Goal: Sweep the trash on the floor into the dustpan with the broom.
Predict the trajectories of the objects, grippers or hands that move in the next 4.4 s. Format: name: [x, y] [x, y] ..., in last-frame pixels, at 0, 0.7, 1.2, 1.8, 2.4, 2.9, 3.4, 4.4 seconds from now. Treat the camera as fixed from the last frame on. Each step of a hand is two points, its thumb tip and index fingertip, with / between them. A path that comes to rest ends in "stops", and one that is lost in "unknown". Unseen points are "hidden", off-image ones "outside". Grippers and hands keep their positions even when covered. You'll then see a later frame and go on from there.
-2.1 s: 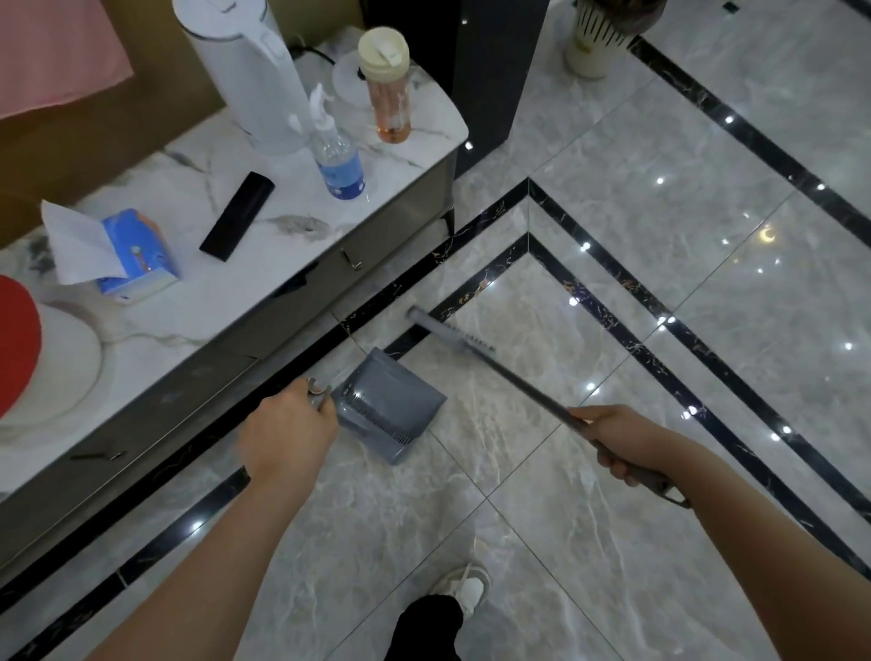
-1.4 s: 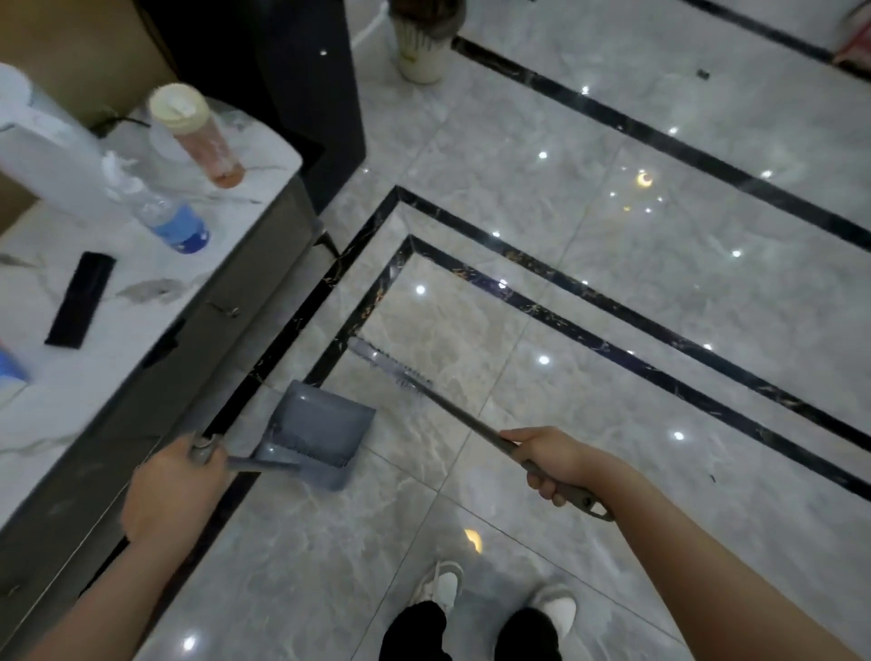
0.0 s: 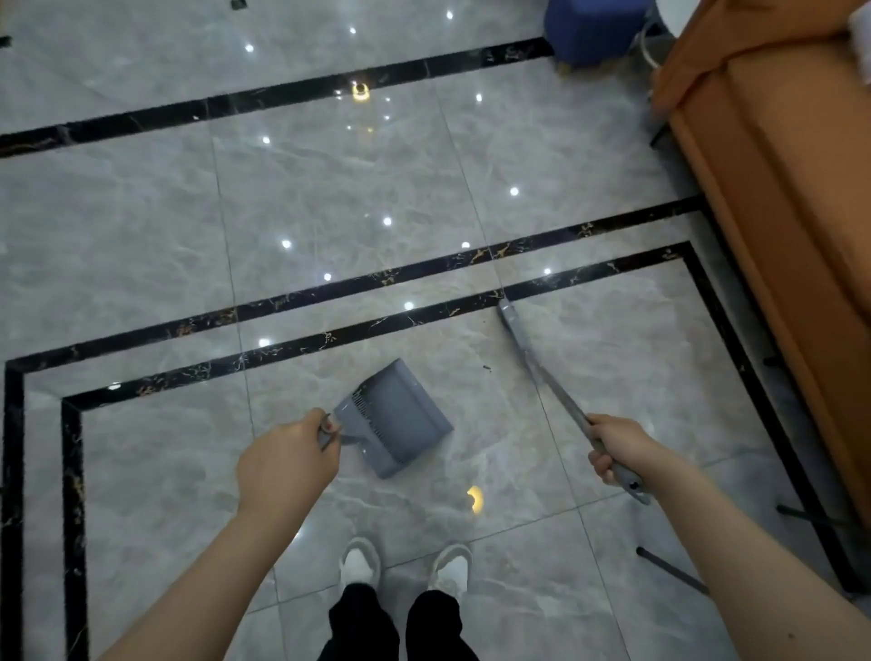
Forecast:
gray long-handled dustpan: [389, 417] [375, 416] [370, 426] [396, 434] [382, 444] [258, 483] [207, 508] [154, 519]
gray broom: [561, 394] [480, 426] [535, 403] [570, 451] [506, 461] [506, 421] [348, 491] [338, 446]
left hand: [328, 434]/[319, 447] [318, 419]/[309, 428] [302, 429]/[294, 440] [341, 446]/[331, 446] [327, 440]/[314, 440] [145, 548]/[133, 556] [120, 551]/[103, 570] [67, 584]/[77, 594]
right hand: [599, 437]/[574, 425] [525, 458]/[502, 439] [584, 443]/[570, 425] [605, 488]/[583, 472] [561, 500]/[543, 480] [541, 458]/[525, 438] [397, 509]/[390, 496] [381, 473]/[377, 455]

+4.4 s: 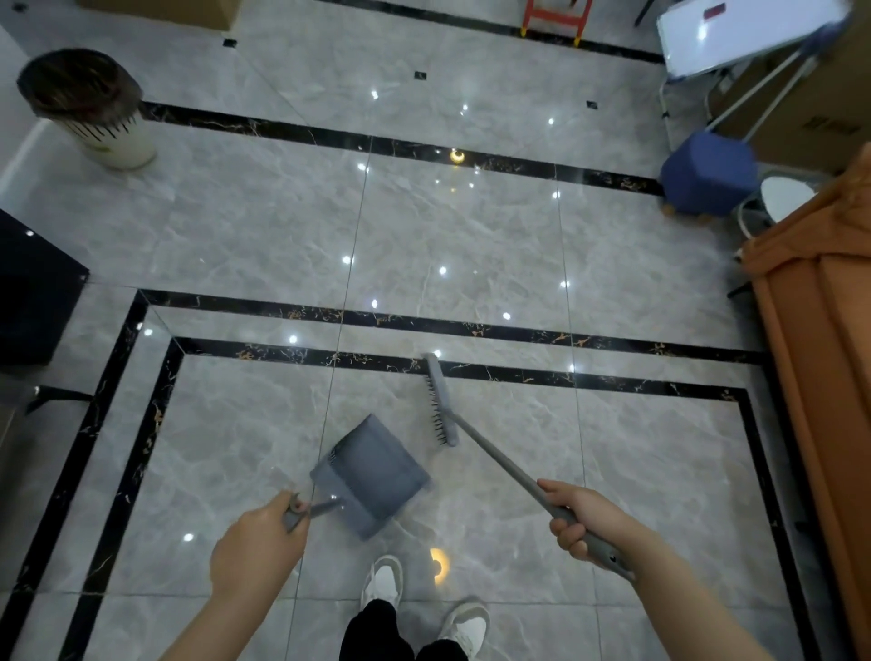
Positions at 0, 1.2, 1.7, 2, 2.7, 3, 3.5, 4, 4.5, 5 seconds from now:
gray long-handled dustpan: [367, 474] [369, 312] [334, 296] [317, 303] [295, 319] [247, 329] [173, 350] [141, 362] [158, 347] [299, 241]
gray broom: [508, 466] [554, 283] [443, 295] [401, 304] [378, 309] [384, 273] [313, 287] [260, 307] [316, 254] [431, 216]
left hand: [304, 502]/[300, 513] [286, 322]/[282, 335] [265, 316]/[263, 330] [264, 318]/[261, 328] [254, 329]/[250, 336] [176, 358]/[177, 370] [73, 386]/[77, 400] [59, 395]/[53, 407] [62, 382]/[70, 399] [228, 249]/[227, 264]
right hand: [552, 500]/[535, 484] [575, 298]/[564, 296] [474, 298]/[457, 301] [442, 299]/[423, 304] [417, 303]/[405, 309] [414, 279]/[403, 280] [334, 293]/[330, 290] [295, 294]/[284, 299] [337, 256]/[329, 257] [454, 223]/[444, 223]

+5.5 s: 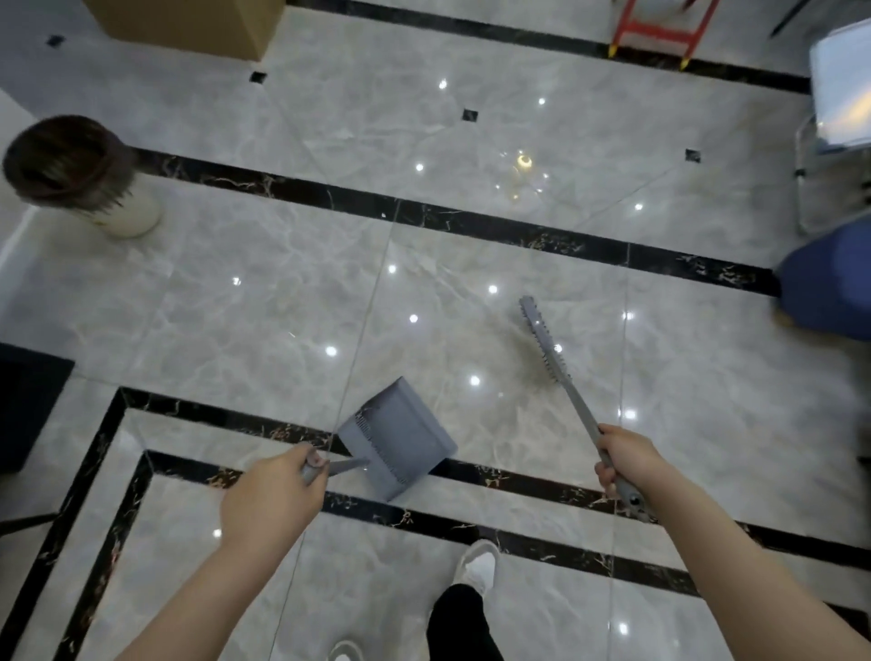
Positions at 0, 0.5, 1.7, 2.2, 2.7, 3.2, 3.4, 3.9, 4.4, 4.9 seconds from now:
gray long-handled dustpan: [395, 439] [432, 418] [396, 442] [368, 413] [214, 320] [117, 320] [104, 321] [111, 297] [223, 167] [286, 120]
gray broom: [581, 406] [574, 396] [490, 440] [511, 363] [405, 269] [281, 260] [237, 303] [288, 216] [385, 144] [413, 99]
left hand: [321, 459]/[317, 463] [365, 438]/[358, 443] [355, 438]/[348, 441] [292, 429]/[290, 432] [142, 340]/[146, 357] [26, 362]/[37, 377] [20, 355]/[30, 368] [32, 332]/[41, 347] [146, 183]/[152, 201] [232, 122]/[233, 132]
right hand: [604, 447]/[587, 432] [625, 420]/[604, 412] [540, 459]/[522, 447] [550, 383]/[535, 374] [429, 275]/[422, 277] [303, 263]/[304, 265] [268, 295]/[264, 301] [309, 214]/[311, 220] [408, 148]/[405, 153] [434, 99]/[431, 107]

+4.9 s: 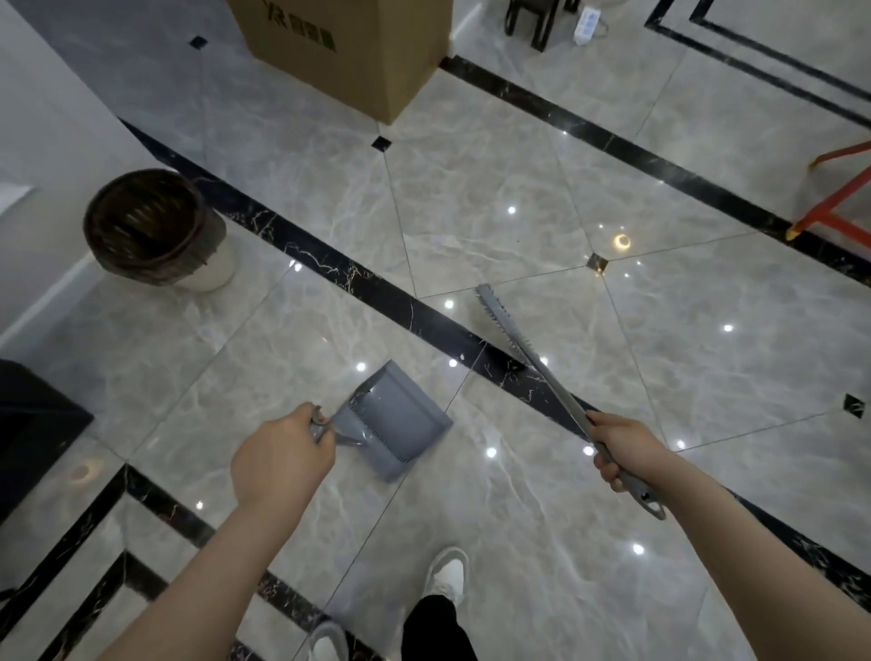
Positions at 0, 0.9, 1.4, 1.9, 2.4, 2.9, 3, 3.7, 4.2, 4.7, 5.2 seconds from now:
gray long-handled dustpan: [391, 418] [369, 401] [393, 411] [463, 366] [439, 279] [429, 264] [427, 265] [448, 289] [490, 331] [576, 440] [388, 395]
gray broom: [563, 397] [488, 386] [529, 404] [635, 396] [573, 308] [534, 305] [550, 295] [529, 314] [619, 377] [832, 509] [801, 378]
left hand: [320, 421]/[318, 422] [325, 404]/[318, 403] [323, 412]/[320, 419] [390, 335]/[383, 358] [389, 262]/[384, 271] [399, 252]/[393, 252] [398, 252]/[390, 252] [397, 254]/[388, 258] [422, 296]/[413, 321] [483, 338]/[454, 368] [143, 312]/[142, 330]
right hand: [595, 430]/[583, 410] [524, 407]/[509, 393] [576, 442]/[556, 421] [681, 444]/[656, 418] [592, 335]/[581, 328] [585, 318]/[561, 318] [597, 314]/[574, 310] [566, 352]/[549, 337] [652, 432]/[629, 398] [855, 557]/[815, 526] [820, 320]/[852, 301]

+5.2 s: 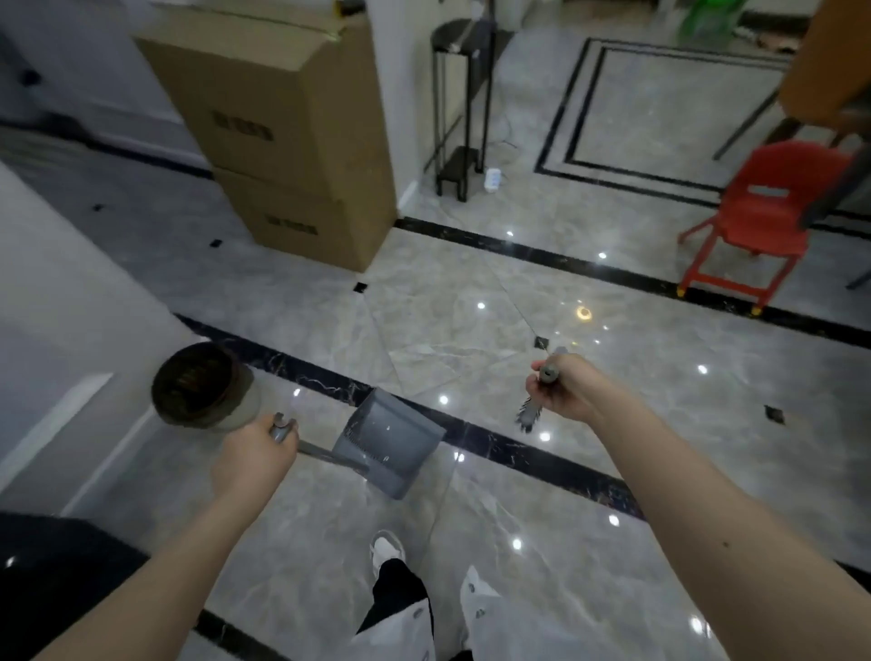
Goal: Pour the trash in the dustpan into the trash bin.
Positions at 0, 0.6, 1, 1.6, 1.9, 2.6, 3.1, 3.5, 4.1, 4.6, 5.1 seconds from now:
gray long-handled dustpan: [388, 442] [175, 394] [96, 379] [44, 242] [41, 212] [67, 258] [71, 277] [78, 290] [119, 287] [148, 275] [157, 282]
gray broom: [538, 398] [282, 311] [203, 283] [191, 238] [184, 234] [189, 250] [192, 265] [192, 272] [229, 267] [281, 257] [276, 242]
left hand: [289, 421]/[283, 431] [86, 387]/[92, 399] outside outside outside [106, 341]/[94, 325] [129, 317]/[142, 318] [165, 337]/[164, 337] [224, 332]/[226, 336] [248, 315]/[253, 316] [257, 320]/[255, 316]
right hand: [543, 375]/[537, 368] [284, 267]/[290, 261] [193, 245]/[211, 254] [168, 215]/[182, 218] [160, 220]/[173, 219] [170, 232]/[183, 236] [174, 247]/[188, 252] [173, 255]/[187, 260] [221, 253]/[222, 258] [270, 244]/[274, 247] [269, 231]/[271, 233]

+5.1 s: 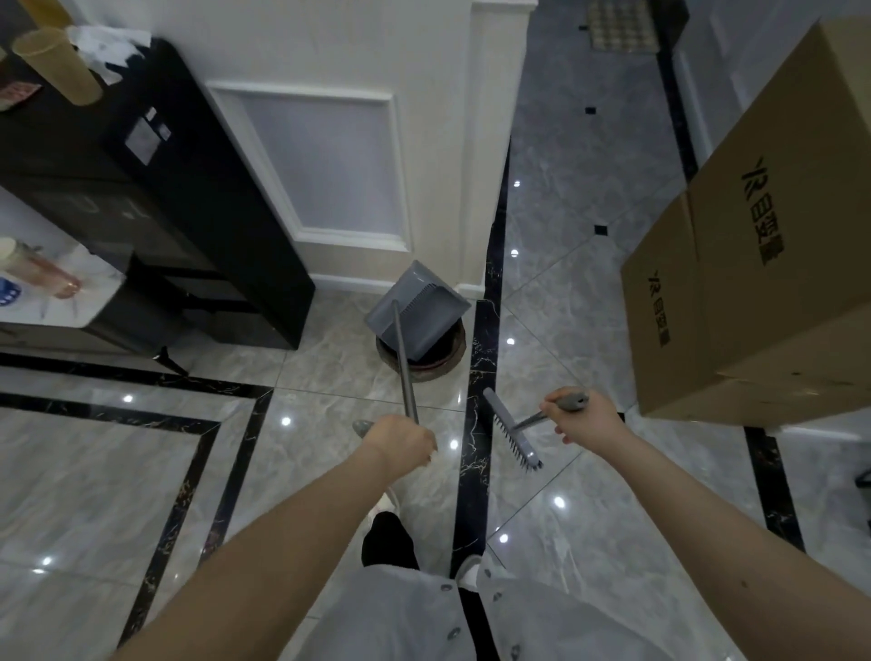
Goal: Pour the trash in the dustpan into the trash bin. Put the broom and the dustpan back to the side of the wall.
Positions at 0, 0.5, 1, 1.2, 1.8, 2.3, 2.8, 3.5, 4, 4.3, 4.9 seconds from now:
gray long-handled dustpan: [415, 312] [418, 320] [412, 303] [373, 290] [208, 320] [209, 304] [269, 245] [290, 212] [287, 202] [299, 208] [300, 209]
gray broom: [531, 420] [530, 414] [521, 405] [500, 389] [372, 356] [303, 318] [312, 251] [311, 206] [308, 211] [302, 205] [301, 200]
left hand: [408, 448]/[423, 432] [438, 436]/[437, 423] [422, 319]/[401, 303] [323, 223]/[307, 236] [151, 255]/[141, 249] [184, 314]/[163, 304] [224, 273]/[228, 257] [245, 220]/[256, 214] [268, 199]/[271, 195] [277, 204]/[278, 199] [299, 189]/[301, 188]
right hand: [542, 404]/[542, 406] [539, 397]/[541, 399] [533, 384]/[535, 393] [506, 363]/[511, 376] [378, 312]/[396, 331] [319, 277]/[325, 290] [310, 221]/[326, 248] [324, 215]/[314, 206] [314, 216]/[314, 221] [303, 205]/[305, 219] [300, 196]/[305, 215]

